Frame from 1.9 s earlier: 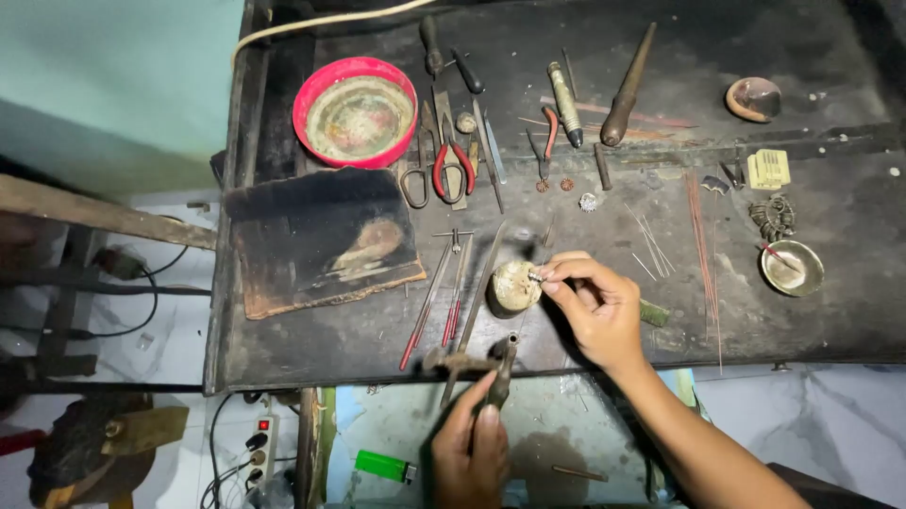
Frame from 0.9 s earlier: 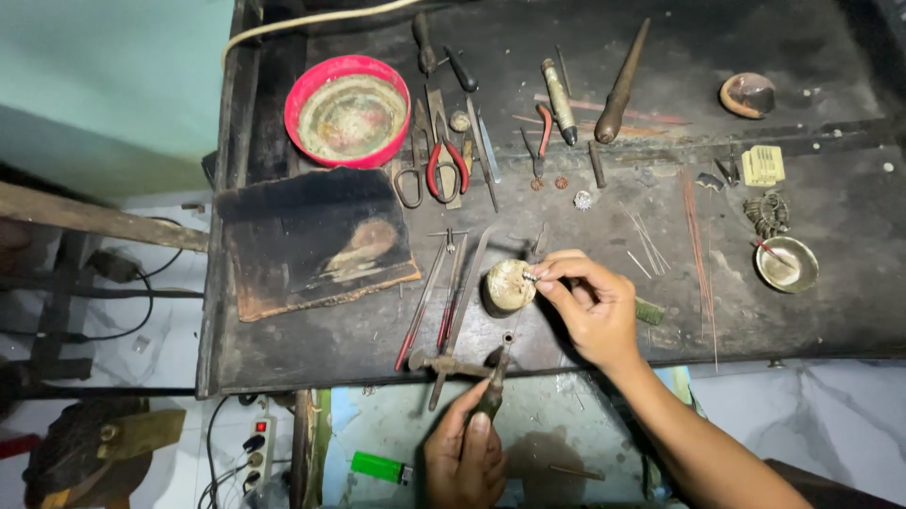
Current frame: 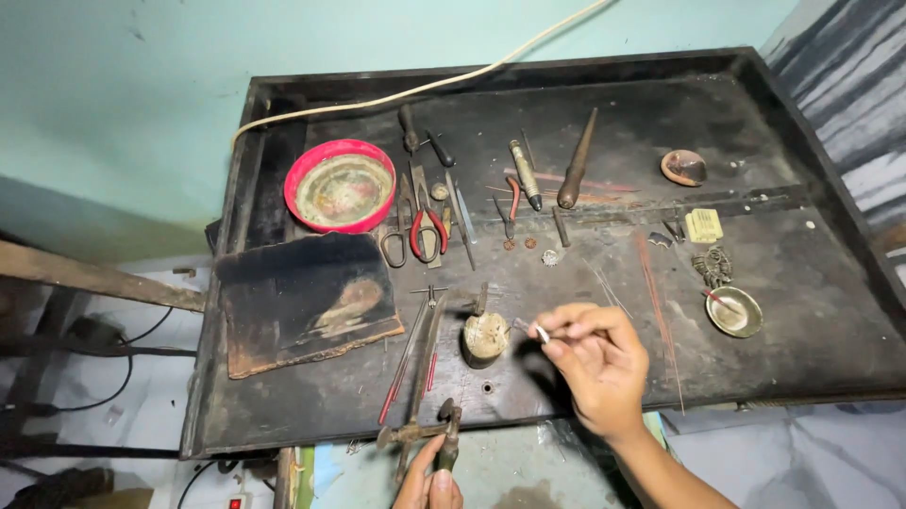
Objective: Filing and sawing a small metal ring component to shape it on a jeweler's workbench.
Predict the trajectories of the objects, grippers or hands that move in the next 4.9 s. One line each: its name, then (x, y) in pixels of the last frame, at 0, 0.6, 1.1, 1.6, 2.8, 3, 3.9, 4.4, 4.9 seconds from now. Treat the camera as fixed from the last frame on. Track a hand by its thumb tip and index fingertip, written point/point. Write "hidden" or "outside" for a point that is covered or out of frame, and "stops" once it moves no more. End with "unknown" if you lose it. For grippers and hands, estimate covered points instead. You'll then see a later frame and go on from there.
jeweler's saw with metal frame: (419, 390) (417, 389) (418, 391) (418, 391) (549, 379) (546, 372) (548, 372) (541, 384) (534, 407)
small silver ring component: (542, 334) (571, 378) (575, 393) (575, 390) (500, 323) stops
left hand: (443, 468)/(441, 441) (445, 467)/(442, 437) (445, 467)/(446, 437) (446, 467)/(447, 436) (473, 436)/(476, 402) (475, 430)/(477, 394) (477, 430)/(477, 392) (466, 437)/(471, 443) (464, 469)/(467, 435)
right hand: (551, 345)/(571, 338) (572, 386)/(614, 380) (572, 397)/(627, 399) (583, 399)/(600, 389) (513, 324)/(509, 324) stops

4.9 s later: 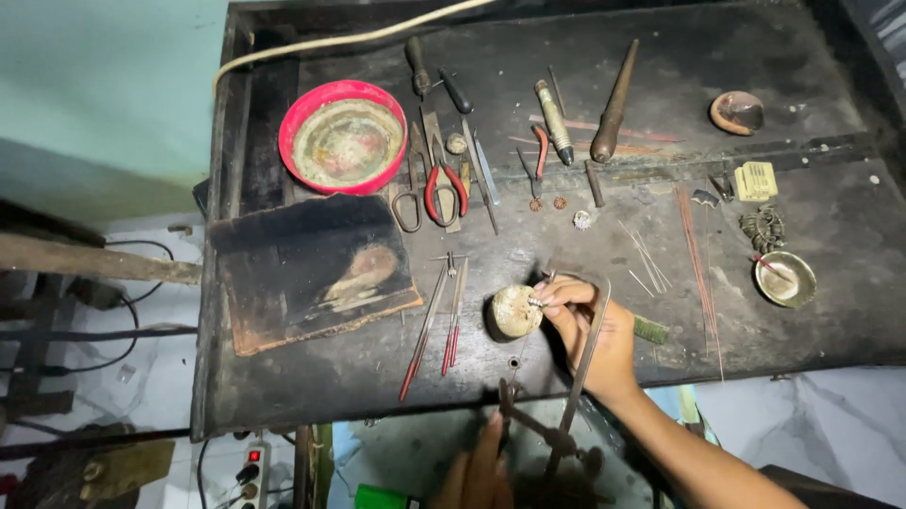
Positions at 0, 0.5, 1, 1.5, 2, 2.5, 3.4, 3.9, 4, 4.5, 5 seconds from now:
jeweler's saw with metal frame: (575, 393) (526, 374) (465, 351) (457, 353) (441, 358) (441, 357) (439, 361) (446, 366) (449, 367) (589, 374) (578, 356)
small silver ring component: (535, 301) (535, 301) (537, 302) (538, 300) (560, 297) (640, 356) (633, 357) (572, 297) (562, 292) (536, 301) (536, 300)
left hand: (498, 460)/(499, 423) (492, 449)/(490, 405) (485, 443)/(504, 408) (479, 452)/(493, 422) (470, 442)/(478, 404) (472, 434)/(469, 402) (472, 432)/(470, 402) (474, 435)/(474, 408) (474, 438)/(474, 407) (513, 431)/(510, 394) (509, 410)/(508, 377)
right hand: (549, 303)/(548, 306) (551, 301)/(551, 310) (551, 304)/(551, 306) (550, 304)/(551, 306) (575, 303)/(577, 305) (646, 363)/(688, 360) (627, 373)/(688, 355) (584, 306)/(583, 302) (576, 299)/(576, 299) (549, 302)/(546, 299) (546, 304)/(544, 302)

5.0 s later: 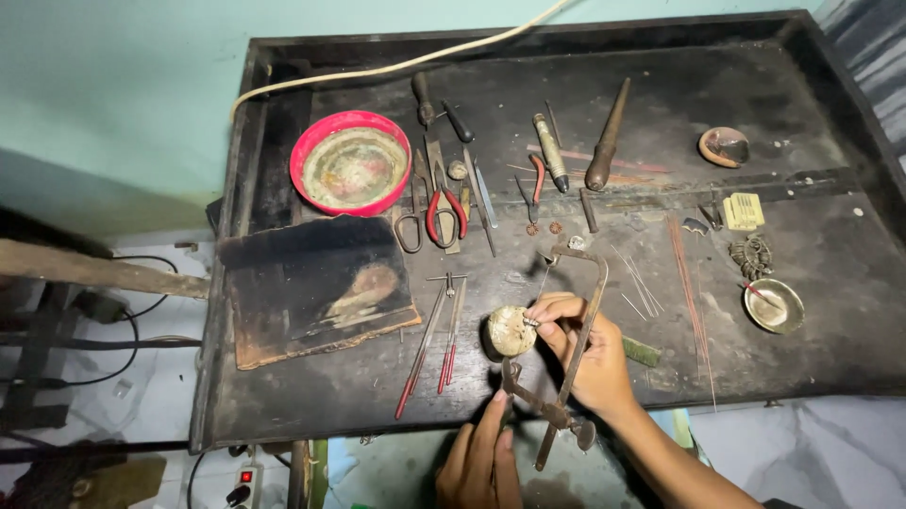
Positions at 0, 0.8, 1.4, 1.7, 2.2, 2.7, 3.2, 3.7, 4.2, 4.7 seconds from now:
jeweler's saw with metal frame: (571, 376) (571, 379) (571, 378) (574, 377) (582, 362) (579, 359) (564, 385) (562, 399) (563, 415) (578, 407)
left hand: (503, 427)/(503, 395) (505, 431)/(508, 393) (507, 442)/(509, 396) (510, 449)/(513, 399) (521, 440)/(517, 391) (517, 434)/(516, 385) (503, 455)/(506, 413) (498, 465)/(505, 428) (492, 486)/(500, 444) (498, 479)/(507, 438)

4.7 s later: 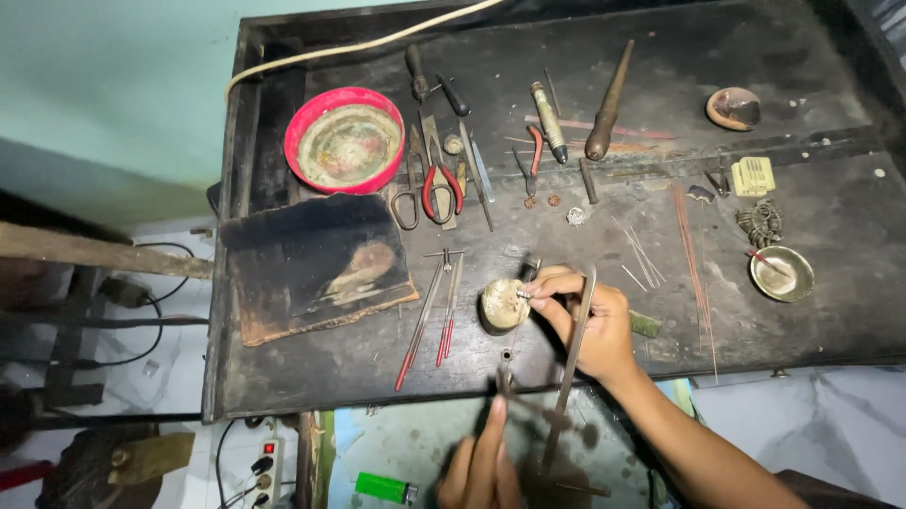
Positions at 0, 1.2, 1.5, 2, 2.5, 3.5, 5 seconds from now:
jeweler's saw with metal frame: (569, 375) (564, 378) (566, 351) (549, 378) (513, 377) (459, 341) (431, 365)
left hand: (489, 444)/(499, 406) (493, 450)/(501, 460) (495, 416)/(495, 385) (483, 435)/(487, 397) (478, 446)/(482, 408) (483, 425)/(499, 387) (462, 443)/(461, 410)

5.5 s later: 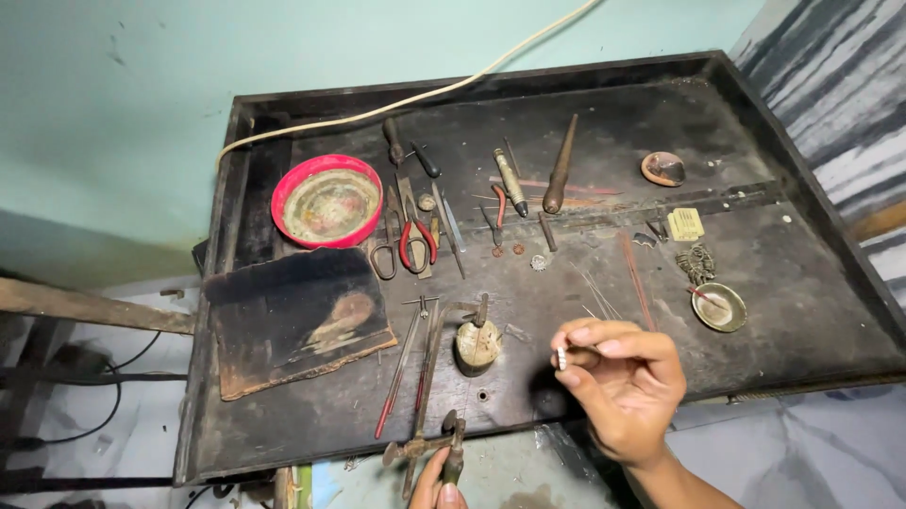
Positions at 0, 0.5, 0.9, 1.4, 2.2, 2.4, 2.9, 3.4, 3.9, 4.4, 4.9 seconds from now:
jeweler's saw with metal frame: (423, 409) (433, 409) (561, 426) (540, 368) (542, 365) (540, 365) (544, 402) (546, 404) (543, 403) (531, 415) (440, 393)
small silver ring component: (562, 359) (565, 367) (525, 341) (496, 332) stops
right hand: (568, 374)/(608, 357) (575, 379)/(606, 364) (540, 351)/(563, 335) (502, 336)/(515, 317) (507, 337)/(506, 333) stops

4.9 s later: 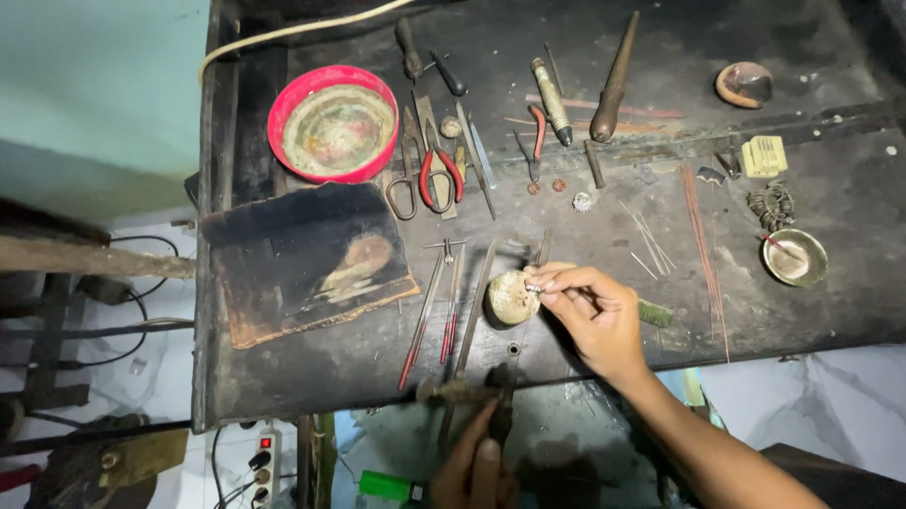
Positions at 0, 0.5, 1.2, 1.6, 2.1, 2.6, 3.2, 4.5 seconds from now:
jeweler's saw with metal frame: (464, 349) (455, 347) (410, 374) (443, 350) (438, 349) (441, 349) (441, 349) (487, 360)
small silver ring component: (532, 287) (533, 287) (536, 286) (625, 318) (663, 373) (662, 386) (656, 386) (551, 278)
left hand: (488, 445)/(502, 406) (486, 445)/(510, 409) (462, 443)/(460, 419) (476, 434)/(479, 394) (475, 431)/(472, 392) (478, 431)/(474, 392) (478, 431)/(474, 392) (480, 447)/(479, 399)
right hand: (546, 295)/(546, 290) (546, 295)/(547, 290) (550, 290)/(553, 291) (633, 332)/(673, 332) (663, 386)/(734, 385) (648, 398)/(736, 399) (649, 402)/(724, 392) (565, 283)/(561, 280)

